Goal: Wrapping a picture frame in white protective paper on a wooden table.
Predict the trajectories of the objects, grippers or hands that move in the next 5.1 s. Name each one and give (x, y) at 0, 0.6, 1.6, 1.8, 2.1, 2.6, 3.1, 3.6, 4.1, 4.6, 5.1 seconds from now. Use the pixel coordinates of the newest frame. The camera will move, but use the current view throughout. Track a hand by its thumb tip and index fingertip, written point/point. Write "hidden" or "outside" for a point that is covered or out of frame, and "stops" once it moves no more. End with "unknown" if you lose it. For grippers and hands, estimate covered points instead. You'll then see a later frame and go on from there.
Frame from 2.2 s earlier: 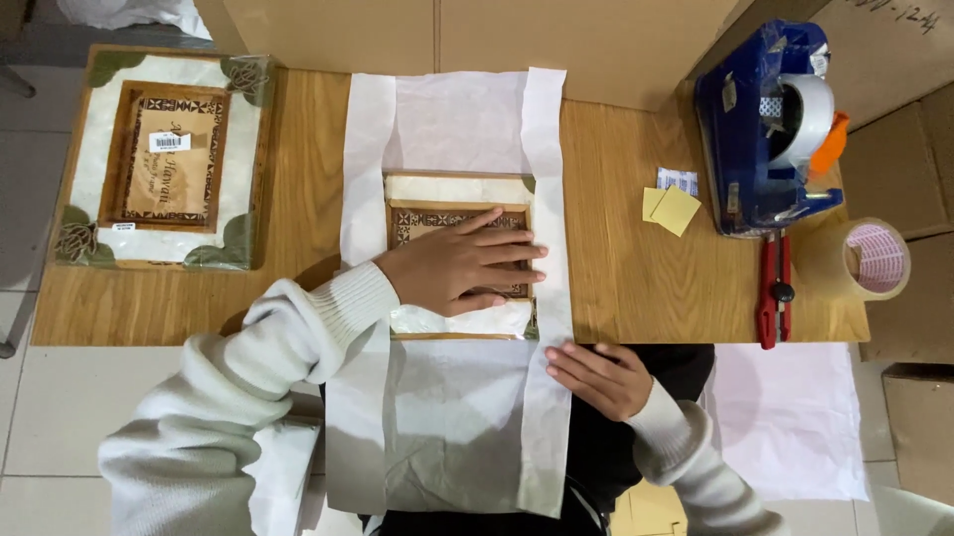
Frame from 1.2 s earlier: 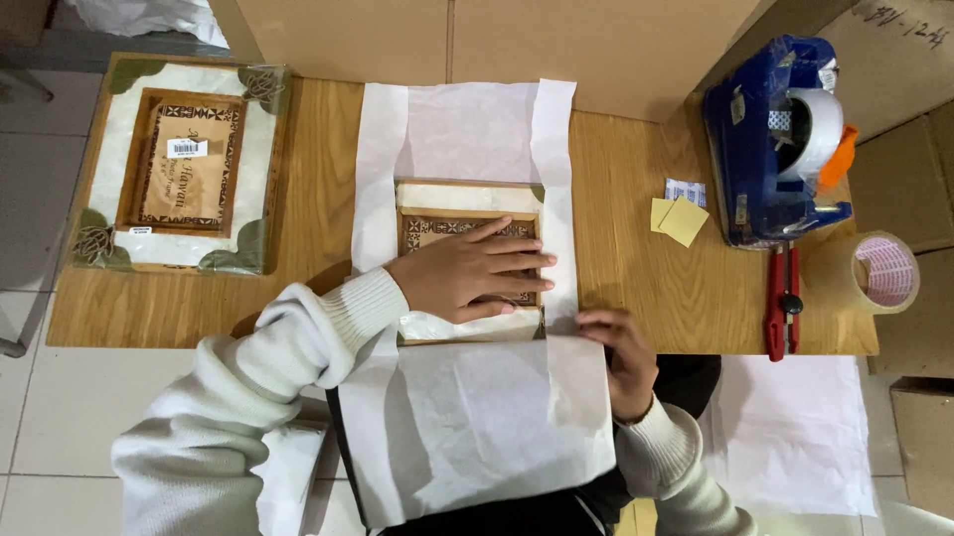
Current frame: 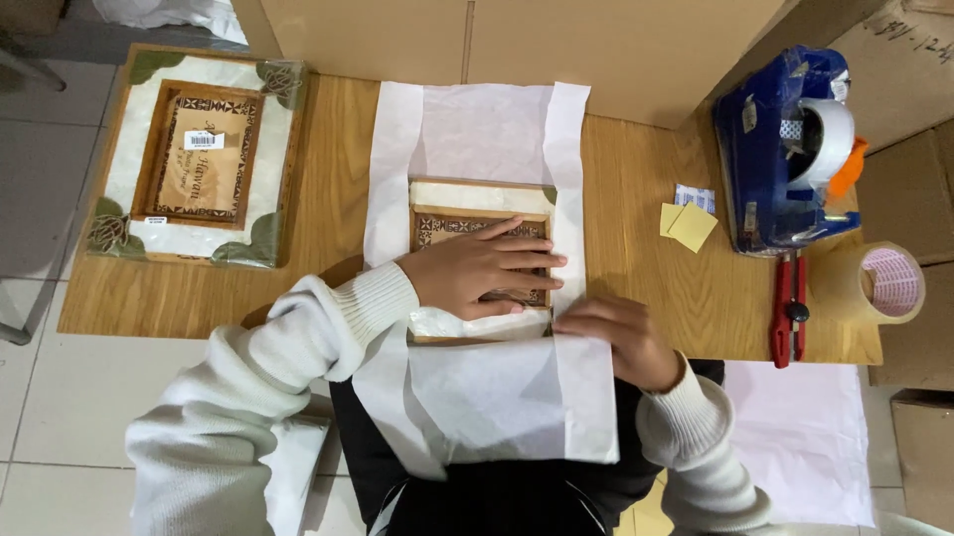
white wrapping paper sheet: (480, 292) (481, 288) (488, 280) (488, 280) (487, 276) stops
left hand: (522, 312)/(559, 290) (524, 269)/(559, 231) (362, 347)/(383, 336) (362, 354)/(386, 338) (373, 357)/(385, 345) (349, 327)/(361, 316) (376, 359)/(374, 364) (382, 361)/(389, 360) (382, 360)/(393, 348) (365, 353)/(362, 327) (356, 342)/(370, 341)
right hand: (565, 341)/(553, 325) (546, 327)/(551, 248) (561, 326)/(555, 232) (559, 325)/(556, 232) (558, 323)/(558, 233) (559, 319)/(554, 239) (557, 313)/(554, 240) (554, 321)/(549, 248) (554, 314)/(547, 255) (553, 319)/(548, 258) (551, 322)/(547, 261)

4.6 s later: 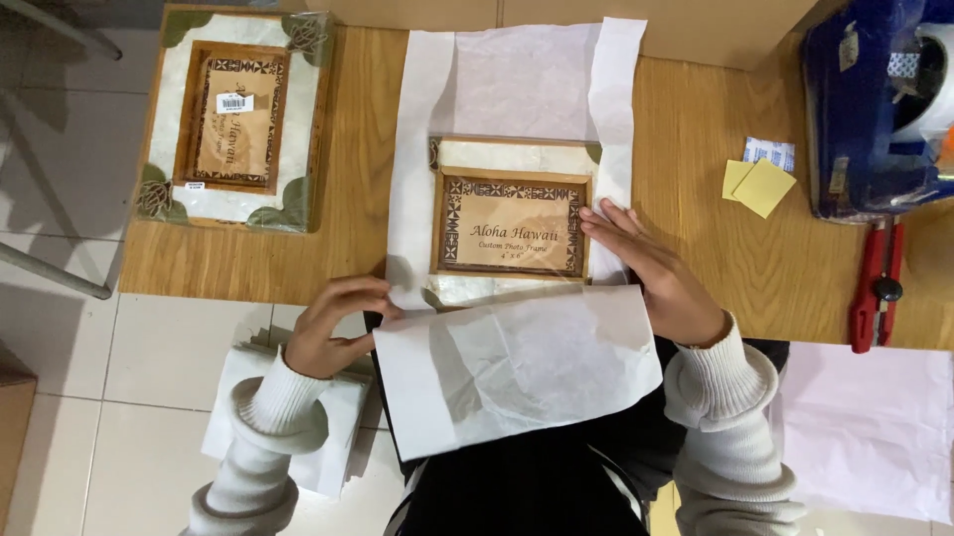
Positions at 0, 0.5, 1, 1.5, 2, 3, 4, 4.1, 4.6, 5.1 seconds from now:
white wrapping paper sheet: (514, 241) (515, 241) (515, 239) (510, 209) (513, 204) (511, 258) (511, 247) stops
left hand: (390, 325)/(386, 299) (381, 313)/(394, 314) (386, 307)/(399, 311) (394, 269)/(396, 260) (402, 337)/(396, 327) (409, 328)/(417, 331) (423, 320)/(423, 328) (415, 312)/(416, 318) (418, 321)/(426, 321) (389, 315)/(398, 306)
right hand: (586, 296)/(583, 229) (584, 299)/(581, 233) (585, 300)/(582, 235) (592, 291)/(595, 254) (597, 294)/(595, 248) (593, 326)/(604, 260) (625, 347)/(596, 330) (626, 346)/(596, 328) (623, 331)/(600, 327) (617, 333)/(609, 328)

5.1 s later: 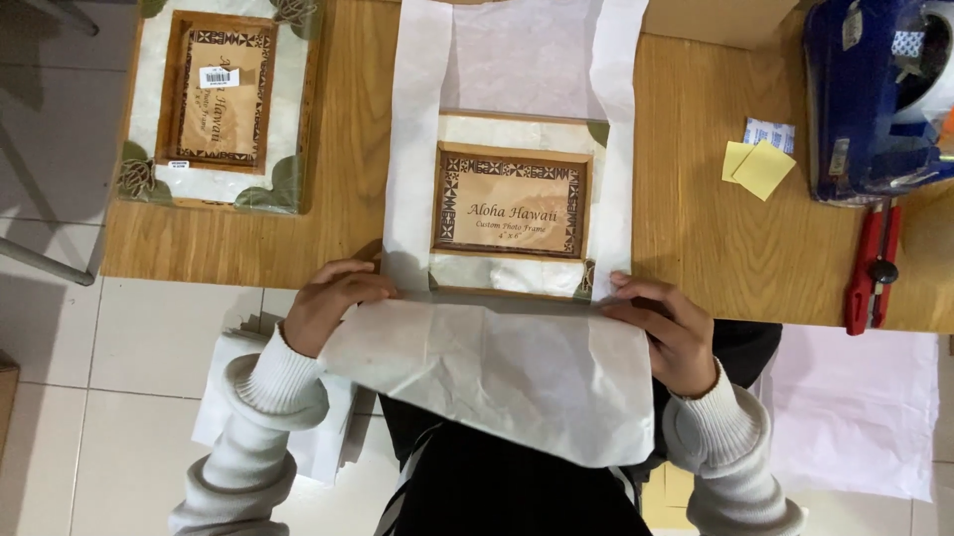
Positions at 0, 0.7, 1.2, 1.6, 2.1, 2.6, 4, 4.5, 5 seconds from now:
white wrapping paper sheet: (507, 232) (506, 201) (503, 195) (504, 180) (502, 168) stops
left hand: (382, 300)/(391, 291) (381, 264)/(358, 231) (384, 241)/(357, 215) (392, 236)/(368, 212) (392, 231)/(372, 201) (396, 167)/(388, 151) (387, 125)/(391, 120) (401, 129)/(384, 107) (397, 131)/(378, 109)
right hand: (613, 317)/(605, 312) (621, 276)/(622, 278) (621, 265)/(625, 262) (607, 251)/(619, 253) (610, 225)/(625, 220) (602, 161)/(621, 146) (607, 154)/(616, 156) (600, 150)/(623, 146) (602, 148)/(626, 137)

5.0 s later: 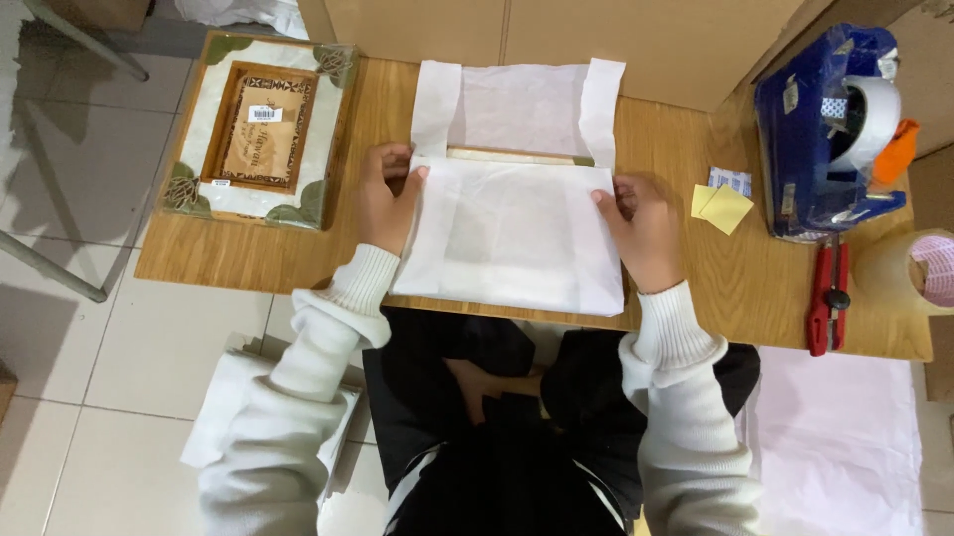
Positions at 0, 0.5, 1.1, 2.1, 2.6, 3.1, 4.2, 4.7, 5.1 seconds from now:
white wrapping paper sheet: (511, 198) (553, 211) stops
Aloha Hawaii wooden picture frame: (516, 156) (552, 175) (582, 168) (549, 171) stops
left hand: (421, 169)/(406, 150) (458, 216)/(447, 206) (462, 216)/(456, 217) (458, 195)/(455, 197) (460, 197)/(455, 196) (462, 196)/(457, 197) (462, 193)/(457, 190) (452, 194)/(442, 178) (543, 301)/(507, 243)
right hand: (596, 190)/(616, 181) (504, 220)/(488, 205) (473, 201)/(484, 195) (507, 153)/(506, 124) (649, 169)/(651, 165) (638, 174)/(637, 172) (649, 168)/(650, 166) (637, 168)/(650, 158) (644, 172)/(647, 161)

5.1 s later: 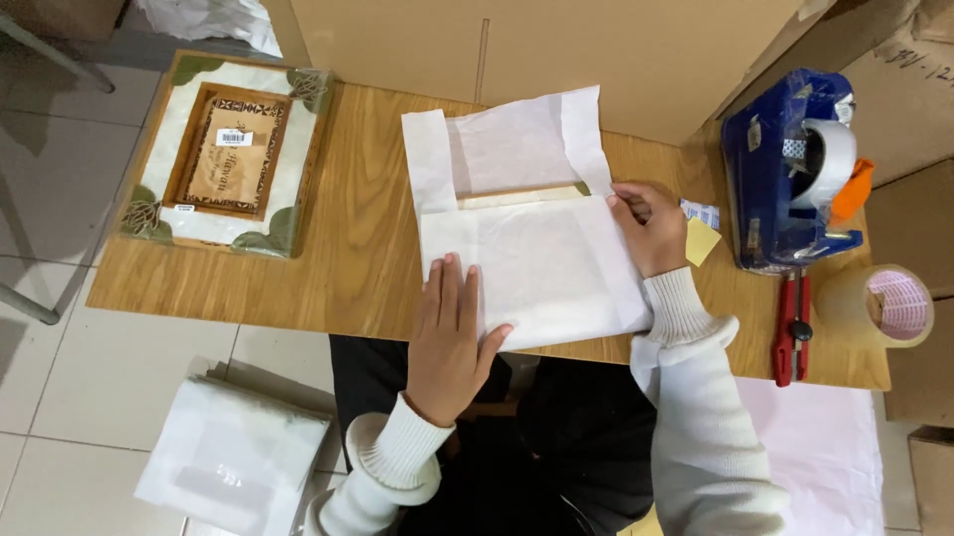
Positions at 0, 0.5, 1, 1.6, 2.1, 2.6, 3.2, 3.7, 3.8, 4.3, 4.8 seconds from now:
white wrapping paper sheet: (525, 228) (505, 264) (507, 254) (506, 258) (508, 255) (506, 256) (510, 259) (509, 255) (508, 254) (501, 252) (500, 253)
Aloha Hawaii wooden picture frame: (520, 195) (515, 223) stops
left hand: (511, 325)/(475, 267) (433, 274)/(441, 246) (439, 222)/(443, 199) (442, 204)/(420, 183) (447, 207)/(430, 168) (438, 202)/(440, 197) (436, 198)/(438, 198) (431, 195)/(434, 199) (429, 193)/(431, 198) (427, 215)/(423, 207) (421, 228)/(426, 213)
right hand: (612, 197)/(614, 186) (599, 250)/(602, 221) (600, 249)/(600, 221) (597, 252)/(615, 216) (598, 252)/(605, 219) (599, 254)/(592, 222) (600, 225)/(620, 205) (585, 264)/(596, 239) (588, 266)/(600, 245) (585, 271)/(591, 250) (604, 254)/(595, 246)

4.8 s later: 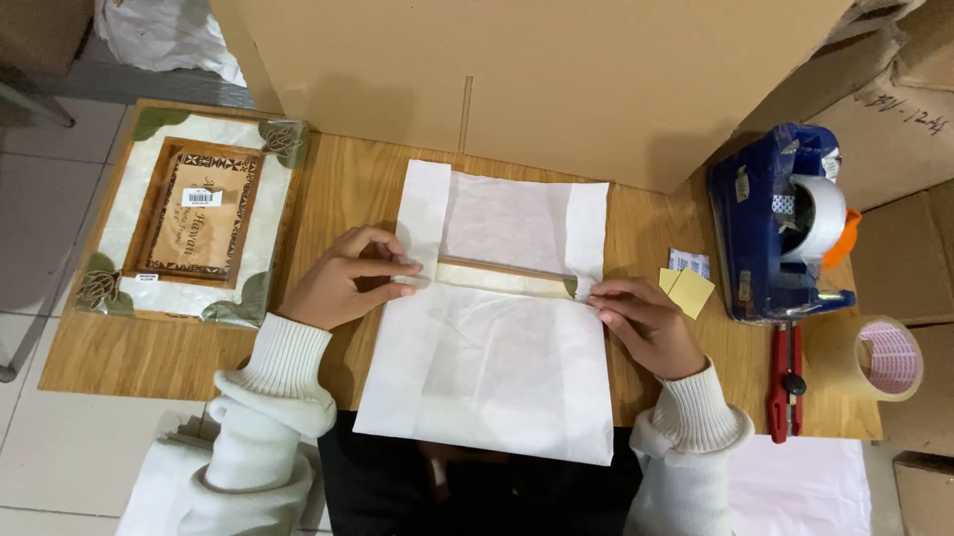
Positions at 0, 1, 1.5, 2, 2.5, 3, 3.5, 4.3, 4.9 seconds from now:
left hand: (409, 288)/(415, 272) (410, 279)/(416, 273) (408, 278)/(418, 268) (416, 278)/(402, 220) (412, 277)/(395, 229) (415, 273)/(424, 246) (414, 272)/(429, 246) (411, 278)/(420, 243) (408, 280)/(417, 260)
right hand: (601, 311)/(592, 303) (587, 319)/(589, 304) (593, 307)/(596, 304) (589, 314)/(608, 250) (588, 307)/(605, 262) (586, 304)/(612, 255) (585, 301)/(579, 268) (589, 308)/(587, 265) (590, 308)/(595, 294)

